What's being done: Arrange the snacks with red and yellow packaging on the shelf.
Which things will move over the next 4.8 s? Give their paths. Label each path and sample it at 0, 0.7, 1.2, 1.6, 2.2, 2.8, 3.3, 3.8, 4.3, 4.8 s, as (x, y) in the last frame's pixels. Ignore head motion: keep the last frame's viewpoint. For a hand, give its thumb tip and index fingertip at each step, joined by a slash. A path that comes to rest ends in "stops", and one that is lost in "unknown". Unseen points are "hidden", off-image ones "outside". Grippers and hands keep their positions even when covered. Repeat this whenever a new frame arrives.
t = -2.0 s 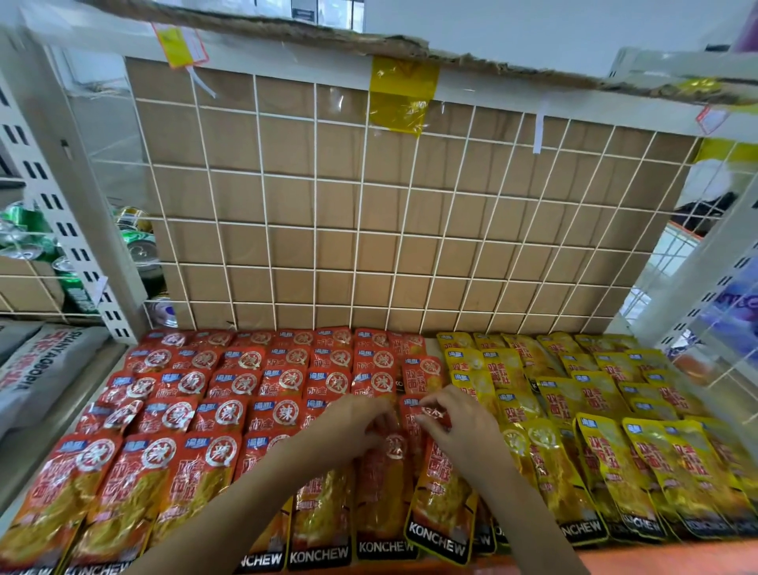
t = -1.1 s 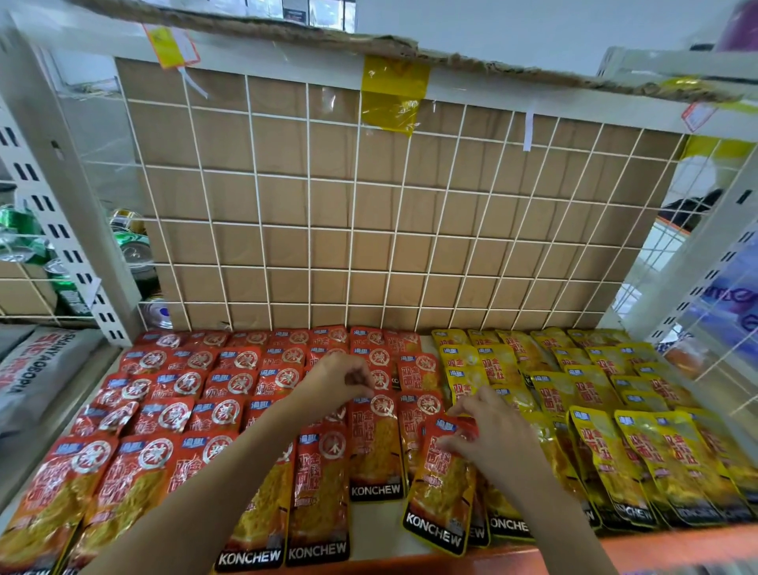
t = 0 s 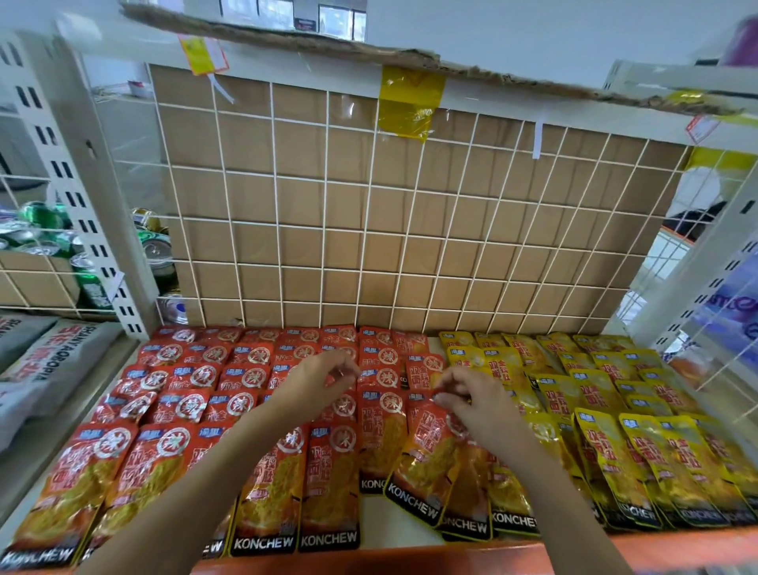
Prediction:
red KONCHEW snack packet: (426, 462) (390, 481) stops
left hand: (353, 376)/(360, 374) (349, 393)/(358, 382) (381, 446)/(367, 377) (376, 449)/(371, 377) (381, 447)/(372, 376) (356, 378)/(355, 344) (377, 392)/(377, 376) (373, 393)/(375, 378) (385, 396)/(397, 363) (386, 398)/(400, 363)
right hand: (430, 396)/(432, 394) (363, 420)/(363, 408) (378, 428)/(389, 370) (375, 431)/(388, 373) (376, 432)/(387, 379) (385, 385)/(383, 354) (385, 362)/(388, 356) (390, 360)/(389, 358) (392, 344)/(395, 344) (392, 342)/(393, 344)

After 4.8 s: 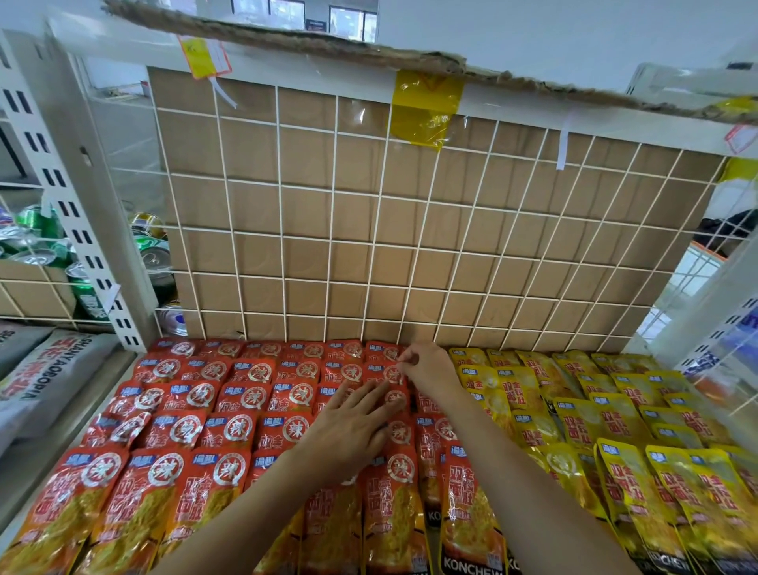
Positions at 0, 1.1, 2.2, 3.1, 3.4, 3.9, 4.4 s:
left hand: (393, 427)/(408, 384) (424, 406)/(414, 361) (425, 411)/(421, 366) (426, 411)/(423, 370) stops
right hand: (399, 359)/(401, 362) (434, 379)/(447, 366) (411, 362)/(413, 344) (410, 355)/(435, 344) (413, 357)/(439, 340) (412, 356)/(432, 339) (434, 368)/(445, 370)

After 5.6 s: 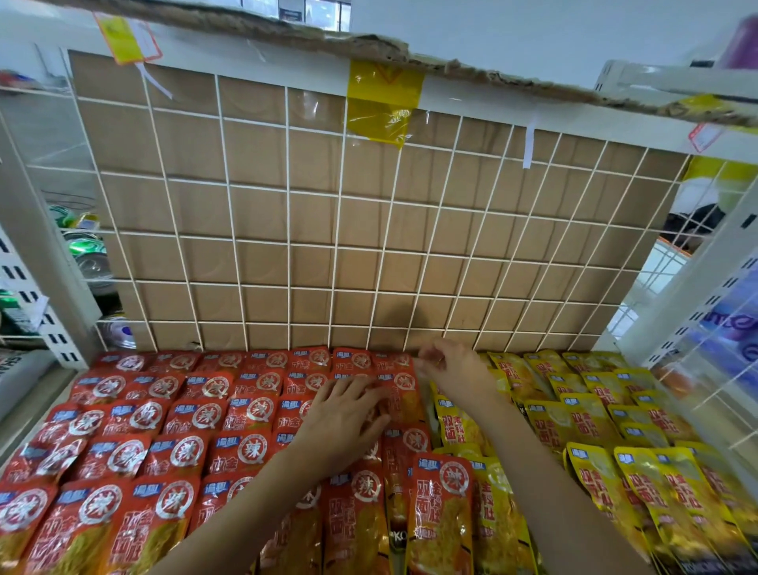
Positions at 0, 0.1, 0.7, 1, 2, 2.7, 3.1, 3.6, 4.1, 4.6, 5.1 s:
red KONCHEW snack packet: (441, 522) (441, 522) (439, 533) (442, 534) (429, 493) (420, 478) (429, 487) (424, 538) (421, 540) (432, 532) (432, 532)
left hand: (389, 414)/(393, 381) (392, 411)/(394, 381) (408, 445)/(396, 411) (402, 429)/(396, 407) (395, 394)/(395, 388) (376, 389)/(380, 388) (395, 428)/(403, 414) (394, 423)/(408, 415) (392, 424)/(405, 414) (385, 436)/(396, 413) (437, 573)/(430, 496)
right hand: (416, 358)/(418, 355) (420, 376)/(425, 375) (415, 475)/(426, 452) (416, 475)/(428, 460) (417, 427)/(420, 425) (409, 409)/(412, 401) (425, 422)/(430, 418) (406, 465)/(407, 448) (395, 469)/(405, 452) (433, 439)/(429, 419) (418, 432)/(418, 427)

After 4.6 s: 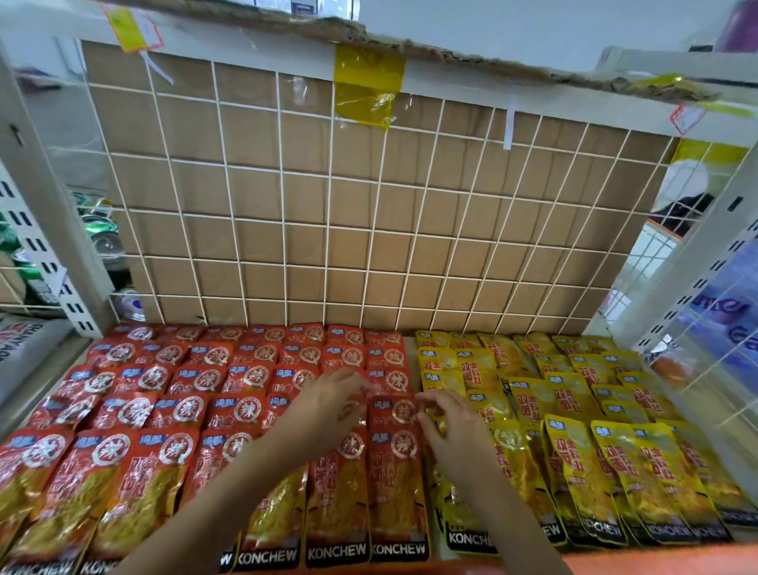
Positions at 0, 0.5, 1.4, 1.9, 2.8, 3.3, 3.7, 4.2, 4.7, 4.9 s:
yellow KONCHEW snack packet: (522, 477) (522, 477) (522, 477) (522, 477) (518, 484) (500, 480) (515, 479) stops
yellow KONCHEW snack packet: (467, 492) (467, 492) (467, 492) (467, 492) (458, 487) (446, 486) stops
left hand: (369, 401)/(381, 382) (412, 522)/(410, 457) (420, 525)/(411, 470) (421, 526)/(414, 473) (466, 495)/(463, 455) (496, 515)/(458, 464) (491, 509)/(456, 460) (481, 514)/(462, 457) (485, 523)/(472, 462) (483, 504)/(467, 461)
right hand: (414, 406)/(412, 389) (402, 400)/(403, 397) (401, 399)/(402, 398) (407, 388)/(407, 385) (497, 445)/(463, 408) (471, 442)/(460, 403) (488, 440)/(474, 409) (478, 449)/(467, 407) (477, 444)/(466, 415) (476, 423)/(467, 400)

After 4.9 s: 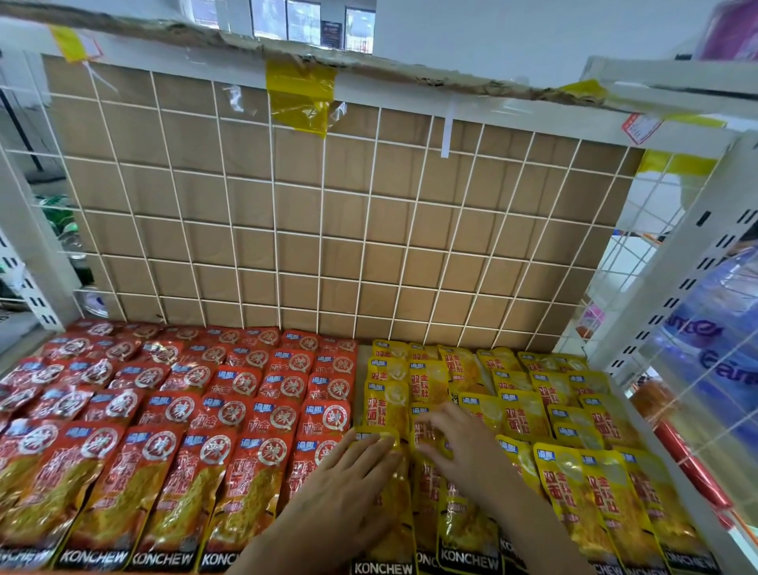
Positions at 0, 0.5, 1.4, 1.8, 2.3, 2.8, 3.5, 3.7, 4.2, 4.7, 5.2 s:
left hand: (400, 524)/(398, 478) (414, 438)/(417, 402) (427, 436)/(420, 393) (428, 433)/(421, 392) (427, 428)/(420, 385) (420, 450)/(422, 398) (412, 528)/(407, 478) (410, 533)/(408, 483) (411, 516)/(406, 487) (382, 506)/(384, 455) (373, 501)/(369, 455)
right hand: (408, 438)/(406, 413) (400, 361)/(401, 349) (404, 357)/(400, 361) (402, 359)/(400, 363) (401, 358)/(399, 362) (417, 354)/(413, 355) (387, 425)/(395, 421) (390, 417)/(392, 413) (393, 408)/(397, 406) (396, 442)/(405, 441) (396, 441)/(406, 444)

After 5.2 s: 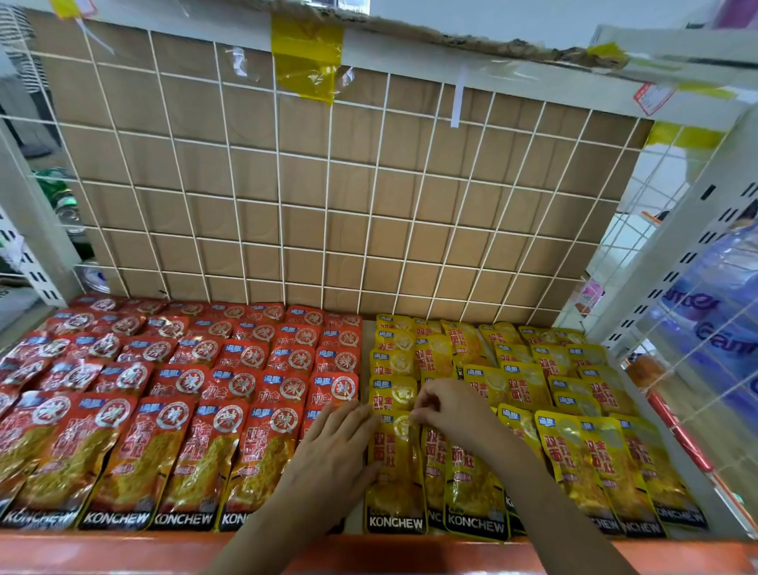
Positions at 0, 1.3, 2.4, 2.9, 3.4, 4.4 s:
left hand: (383, 464)/(378, 423) (400, 396)/(380, 348) (406, 378)/(379, 344) (393, 359)/(387, 319) (399, 345)/(400, 323) (398, 348)/(399, 321)
right hand: (403, 410)/(413, 413) (403, 378)/(400, 376) (399, 375)/(402, 340) (405, 380)/(403, 345) stops

